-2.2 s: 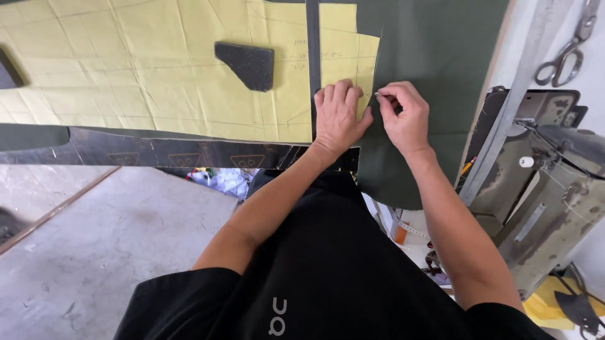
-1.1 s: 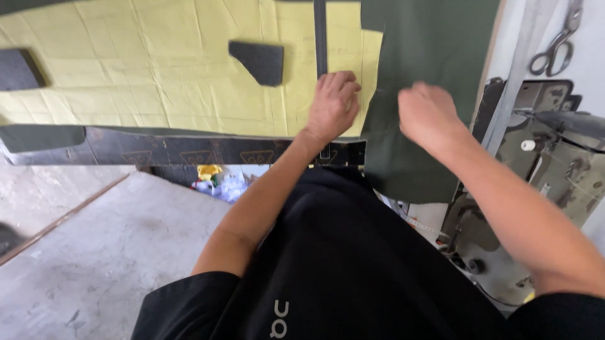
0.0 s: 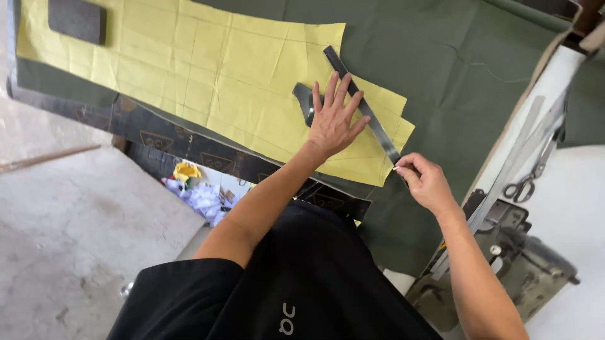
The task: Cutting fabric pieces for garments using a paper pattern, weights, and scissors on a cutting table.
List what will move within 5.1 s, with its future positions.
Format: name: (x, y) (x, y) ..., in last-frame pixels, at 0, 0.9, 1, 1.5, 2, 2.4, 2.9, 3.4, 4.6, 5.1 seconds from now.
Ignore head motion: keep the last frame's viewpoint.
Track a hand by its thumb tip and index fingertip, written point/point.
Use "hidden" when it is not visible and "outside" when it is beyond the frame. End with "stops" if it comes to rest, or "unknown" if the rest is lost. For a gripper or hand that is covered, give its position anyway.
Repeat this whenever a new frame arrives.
long dark metal ruler: (370, 116) (366, 107) (367, 105) (372, 108) (370, 107) (373, 105) (372, 105) (374, 106) (320, 70) (319, 69)
small white tailor's chalk: (395, 168) (385, 98) (382, 98) hidden hidden hidden (410, 118) (408, 113) (360, 75) (343, 74)
left hand: (369, 118)/(361, 93) (379, 112)/(348, 84) (379, 111)/(348, 83) (385, 113)/(345, 87) (386, 111)/(345, 87) (389, 109)/(345, 87) (389, 108)/(345, 86) (393, 114)/(344, 87) (350, 88)/(313, 66) (345, 93)/(313, 61)
right hand: (397, 168)/(397, 164) (386, 100)/(387, 96) (386, 98)/(386, 96) (374, 90)/(369, 93) (353, 74)/(350, 82) (369, 85)/(364, 91) (414, 115)/(410, 118) (411, 109)/(411, 109) (360, 72)/(359, 72) (348, 75)/(344, 75)

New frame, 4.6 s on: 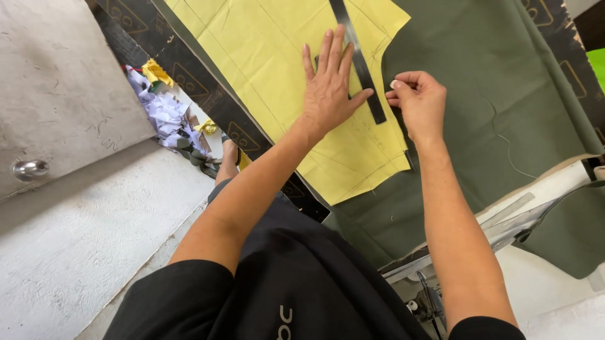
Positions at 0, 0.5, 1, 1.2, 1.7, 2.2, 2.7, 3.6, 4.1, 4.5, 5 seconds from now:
long dark metal ruler: (355, 51) (355, 49) (362, 43) (364, 42) (372, 27) (380, 19) (387, 12) (398, 7) (402, 7) (406, 2) (409, 5)
small white tailor's chalk: (393, 84) (377, 72) (374, 72) (374, 56) (376, 57) (378, 53) (378, 46) (387, 32) (396, 23) (412, 3) (350, 116)
left hand: (375, 90)/(352, 43) (367, 92)/(355, 37) (365, 87)/(363, 32) (363, 86)/(364, 32) (365, 71)/(375, 11) (369, 55)/outside (372, 49)/outside (373, 40)/outside (372, 38)/outside (372, 38)/outside (401, 26)/outside
right hand: (396, 81)/(395, 80) (381, 76)/(378, 73) (380, 75)/(374, 75) (382, 62)/(375, 61) (377, 60)/(375, 65) (378, 58)/(374, 61) (379, 48)/(376, 51) (389, 35)/(385, 39) (399, 24)/(394, 27) (417, 7)/(410, 11) (351, 117)/(349, 120)

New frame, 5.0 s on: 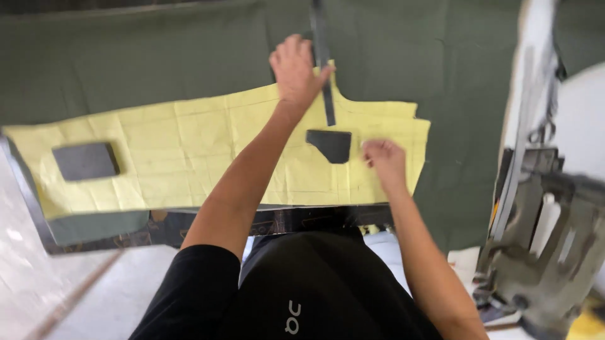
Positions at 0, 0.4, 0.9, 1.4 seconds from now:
long dark metal ruler: (322, 55) (310, 26) (437, 127) (497, 155)
small white tailor's chalk: (365, 144) (398, 207) (451, 189) (470, 177)
left hand: (332, 69)/(310, 45) (303, 49)/(298, 30) (437, 140)/(433, 132) (434, 243)/(452, 224)
right hand: (365, 143)/(366, 145) (396, 207)/(397, 205) (454, 196)/(455, 190) (454, 275)/(460, 268)

